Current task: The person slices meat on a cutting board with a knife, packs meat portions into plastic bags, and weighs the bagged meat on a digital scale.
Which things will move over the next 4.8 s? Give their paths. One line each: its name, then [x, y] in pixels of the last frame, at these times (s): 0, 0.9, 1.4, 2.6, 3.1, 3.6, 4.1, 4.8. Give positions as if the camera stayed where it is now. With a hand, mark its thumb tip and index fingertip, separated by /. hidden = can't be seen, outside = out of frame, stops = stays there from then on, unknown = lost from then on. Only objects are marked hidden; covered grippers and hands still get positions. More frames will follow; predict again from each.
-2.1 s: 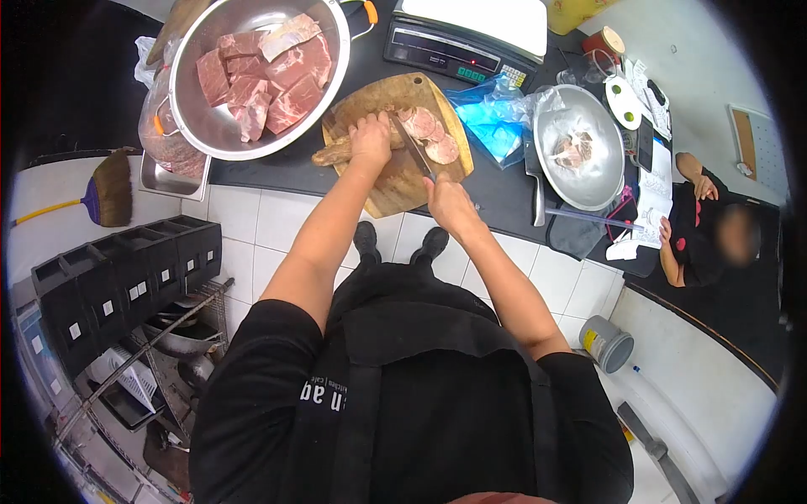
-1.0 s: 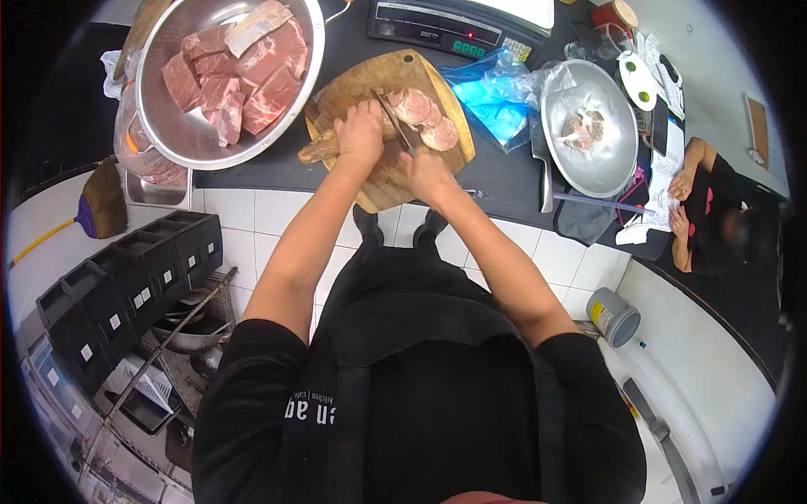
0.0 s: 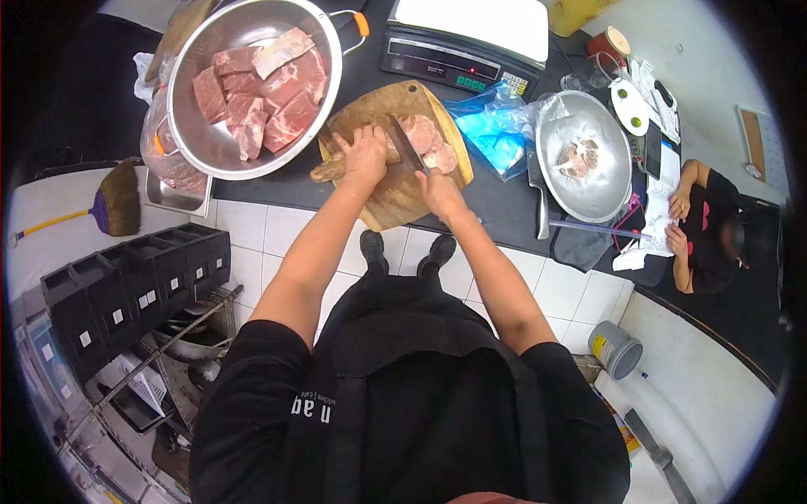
kitchen knife with dark gray handle: [411, 151] [406, 164] [408, 171] [407, 160] [404, 169] [403, 168] [390, 148] [396, 161]
right hand: [415, 174]/[429, 181] [412, 188]/[427, 194] [407, 186]/[421, 193] [414, 181]/[426, 192] [412, 195]/[427, 201] [406, 188]/[421, 194] [397, 173]/[410, 179] [400, 184]/[412, 190]

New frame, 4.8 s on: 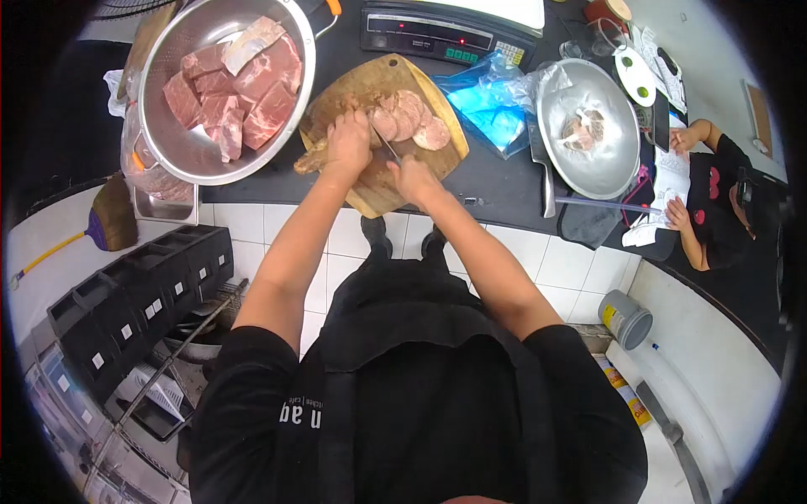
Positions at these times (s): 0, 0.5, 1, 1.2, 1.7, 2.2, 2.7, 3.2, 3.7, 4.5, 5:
kitchen knife with dark gray handle: [386, 145] [393, 153] [387, 167] [381, 157] [386, 159] [387, 144] [391, 149] [383, 159] [379, 165] [369, 139] [388, 153]
right hand: [393, 170]/[407, 174] [409, 170]/[427, 177] [406, 184]/[424, 186] [400, 175]/[417, 178] [395, 172]/[411, 177] [392, 167]/[408, 173] [394, 167]/[409, 171] [411, 175]/[426, 182] [405, 182]/[422, 189] [387, 160]/[403, 168] [394, 171]/[409, 175]

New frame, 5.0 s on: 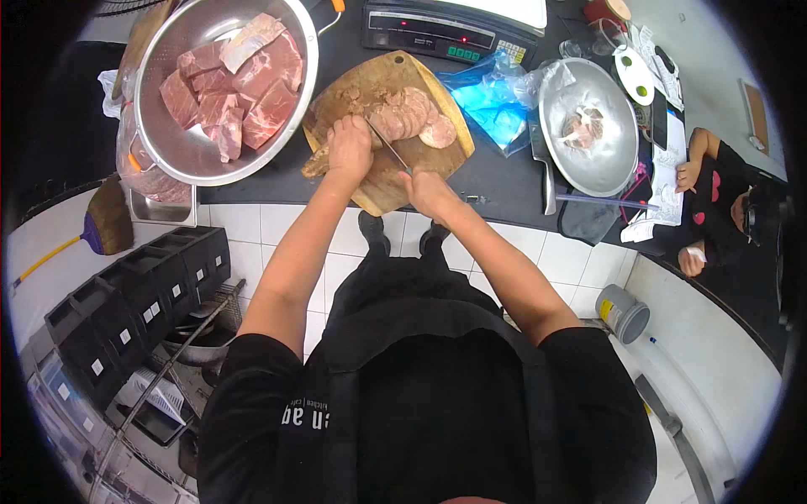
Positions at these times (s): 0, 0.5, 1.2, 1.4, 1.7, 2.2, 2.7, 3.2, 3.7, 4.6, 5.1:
kitchen knife with dark gray handle: [395, 152] [395, 143] [435, 146] [445, 192] [411, 163] [397, 159] stops
clear plastic bag: [536, 82] [536, 82] [536, 82] [536, 82] [536, 82] [543, 81] [540, 108] [589, 167] [572, 186] [559, 210] [558, 218]
left hand: [362, 144]/[359, 127] [361, 147]/[353, 121] [379, 132]/[361, 107] [377, 129]/[363, 112] [362, 100]/[356, 92] [366, 93]/[358, 89] [553, 148]/[564, 97] [546, 150]/[555, 146] [514, 144]/[511, 143] [575, 202]/[570, 199] [556, 219]/[567, 196]
right hand: [398, 170]/[412, 174] [409, 160]/[424, 165] [455, 174]/[467, 180] [462, 205]/[478, 197] [441, 177]/[447, 165] [566, 87]/[572, 99] [576, 107]/[569, 107] [679, 178]/[668, 176] [663, 206]/[657, 206] [592, 231]/[594, 225] [585, 237]/[592, 223]

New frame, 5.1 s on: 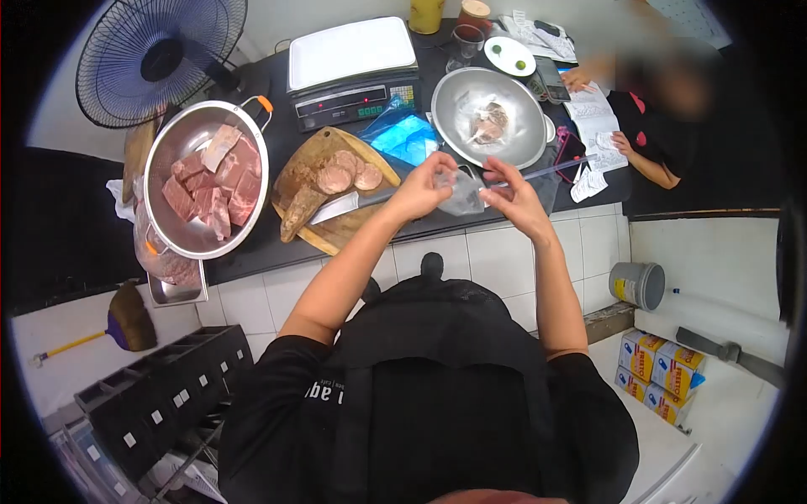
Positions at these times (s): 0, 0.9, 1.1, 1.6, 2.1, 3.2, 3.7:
clear plastic bag: [463, 190] [394, 186] [378, 189] [342, 207] [302, 184] [293, 151] [293, 152]
bunch of round meat slices: [345, 173] [345, 173] [345, 173] [345, 173] [299, 151] stops
left hand: [450, 186]/[450, 166] [373, 192]/[376, 187] [350, 190]/[356, 180] [313, 207]/[309, 203] [276, 191]/[284, 178] [278, 156]/[278, 138] [277, 159]/[277, 139]
right hand: [481, 188]/[485, 176] [416, 176]/[416, 173] [395, 185]/[398, 175] [366, 209]/[367, 193] [338, 172]/[345, 157] [333, 191]/[327, 167] [324, 192]/[324, 170]

